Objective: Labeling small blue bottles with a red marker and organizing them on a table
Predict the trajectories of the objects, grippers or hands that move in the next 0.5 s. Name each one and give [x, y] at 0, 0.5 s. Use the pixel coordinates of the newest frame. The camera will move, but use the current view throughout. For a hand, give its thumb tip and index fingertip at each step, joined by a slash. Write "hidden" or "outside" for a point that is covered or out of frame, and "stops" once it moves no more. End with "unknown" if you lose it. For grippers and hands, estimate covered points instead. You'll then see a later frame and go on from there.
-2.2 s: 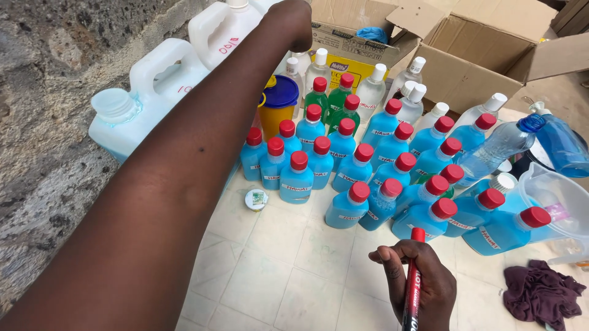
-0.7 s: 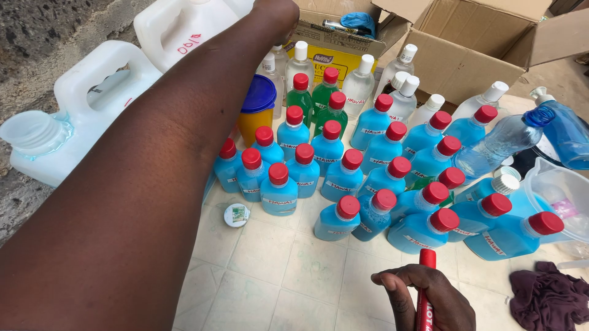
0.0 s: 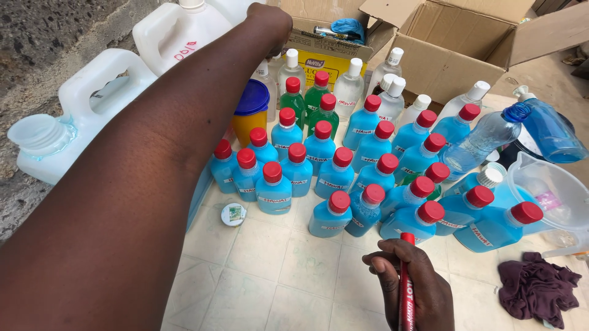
red marker pen: [407, 287] [334, 270]
left hand: [269, 63]/[279, 39] [404, 93]/[426, 86]
right hand: [373, 262]/[381, 247] [351, 287]/[359, 280]

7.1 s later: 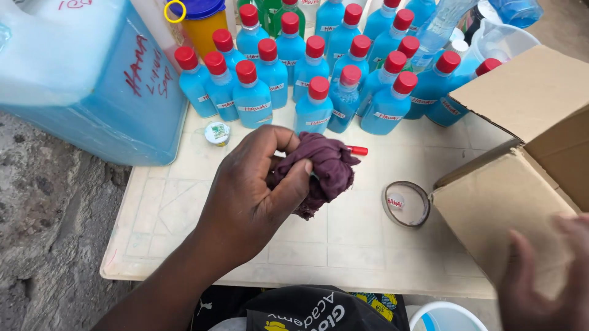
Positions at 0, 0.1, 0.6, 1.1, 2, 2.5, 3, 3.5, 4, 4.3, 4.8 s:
red marker pen: [344, 148] [344, 148] [325, 144] [391, 165] stops
purple cloth: [318, 172] [307, 177] [283, 182] [271, 183] [316, 171] [319, 189] [387, 199] [387, 212] [324, 204] [316, 211] [322, 226]
small blue bottle with red cap: [314, 110] [314, 110] [314, 110] [314, 110] [314, 110] [314, 110] [314, 110] [318, 109] [300, 180] [295, 181] [301, 183]
open brown cardboard box: [529, 175] [491, 170] stops
left hand: [305, 163]/[300, 161] [290, 176]/[287, 170] [270, 187]/[265, 181] [257, 186]/[252, 184] [228, 146]/[236, 157] [305, 174]/[309, 176] [299, 154]/[288, 136] [335, 106]/[314, 89] [300, 185]/[309, 161] [292, 186]/[300, 158] [294, 180]/[300, 152]
right hand: [519, 227]/[556, 220] [415, 235]/[412, 230] [361, 170]/[347, 146] [393, 184]/[398, 187] [415, 173]/[408, 158] [314, 215]/[328, 170] [448, 190]/[435, 179] [445, 191]/[439, 174] [333, 177]/[334, 169] [323, 172]/[315, 162] [335, 197]/[336, 178]

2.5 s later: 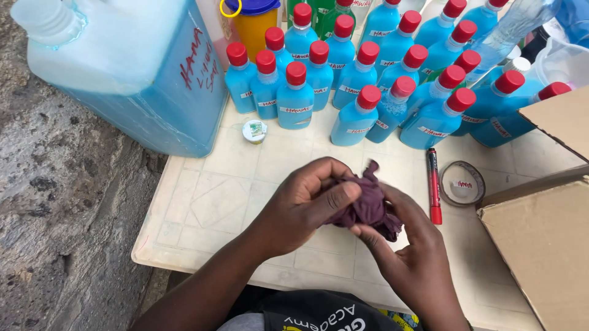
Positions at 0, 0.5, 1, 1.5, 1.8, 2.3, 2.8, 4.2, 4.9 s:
purple cloth: [364, 204] [432, 222] [428, 234] [364, 218] [354, 224] [362, 242] [352, 239] [356, 243] [354, 237]
small blue bottle with red cap: [355, 118] [355, 118] [363, 118] [344, 192] [338, 193] [344, 195] [343, 196] [344, 198] [335, 197]
left hand: [355, 189]/[355, 190] [345, 166]/[335, 145] [381, 117]/[362, 98] [343, 198]/[356, 174] [334, 198]/[346, 170] [338, 192]/[347, 164] [344, 196]/[355, 171] [347, 197]/[355, 167] [330, 206]/[348, 181]
right hand: [353, 229]/[372, 185] [505, 222]/[488, 208] [498, 222]/[490, 202] [376, 193]/[377, 184] [365, 186]/[357, 174] [378, 213]/[382, 195] [364, 201]/[358, 185] [373, 196]/[365, 181] [367, 195]/[355, 179]

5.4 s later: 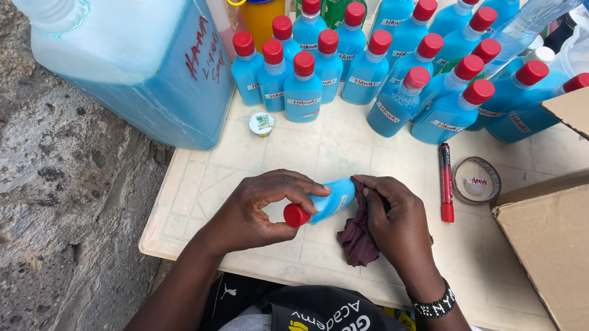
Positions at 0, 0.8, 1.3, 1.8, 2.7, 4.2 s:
purple cloth: [358, 237] [352, 241] [348, 243] [346, 246] [353, 243] [348, 226]
small blue bottle with red cap: [325, 200] [324, 208] [327, 211] [315, 188] [338, 175] [363, 136]
left hand: [299, 223]/[314, 210] [304, 231]/[311, 229] [311, 236]/[319, 233] [297, 207]/[297, 183] [342, 175]/[333, 151] [376, 135]/[352, 113]
right hand: [368, 192]/[353, 179] [367, 197]/[353, 183] [362, 210]/[340, 201] [344, 206]/[342, 194] [357, 203]/[358, 189] [348, 171]/[351, 163]

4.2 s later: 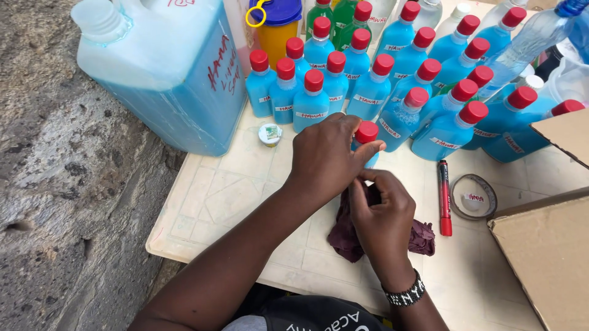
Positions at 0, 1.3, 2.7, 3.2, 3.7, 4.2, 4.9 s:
small blue bottle with red cap: [366, 147] [350, 156] [347, 155] [343, 155] [345, 158] [351, 155] [373, 147]
left hand: [379, 147]/[357, 127] [361, 128]/[331, 114] [354, 127]/[327, 115] [351, 127]/[323, 113] [353, 130]/[325, 115] [358, 132]/[330, 123] [386, 141]/[364, 126]
right hand: [351, 179]/[354, 172] [354, 192]/[355, 190] [355, 191]/[358, 186] [345, 193]/[346, 189] [360, 176]/[359, 168] [335, 187]/[335, 186] [362, 197]/[358, 194]

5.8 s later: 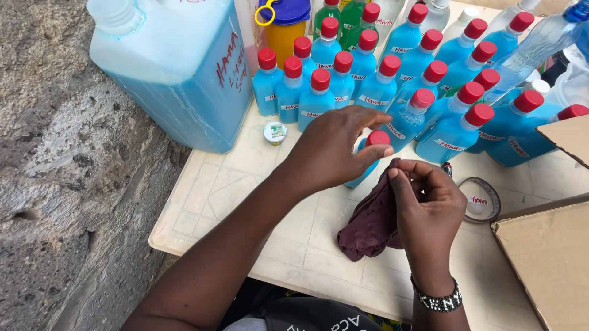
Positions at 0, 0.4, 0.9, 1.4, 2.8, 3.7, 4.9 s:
purple cloth: [370, 221] [349, 225] [351, 229] [354, 229] [366, 225] [351, 231] [360, 217]
small blue bottle with red cap: [366, 160] [368, 162] [380, 162] [382, 162] [370, 163] [353, 154] [349, 157]
left hand: [391, 151]/[390, 121] [392, 152]/[393, 133] [404, 160]/[381, 149] [404, 160]/[380, 148] [396, 139]/[372, 135] [363, 123]/[339, 120] [358, 131]/[342, 119]
right hand: [396, 172]/[397, 164] [364, 184]/[366, 179] [374, 185]/[373, 187] [378, 182]/[378, 182] [395, 182]/[395, 179] [362, 184]/[363, 181] [388, 169]/[386, 159]

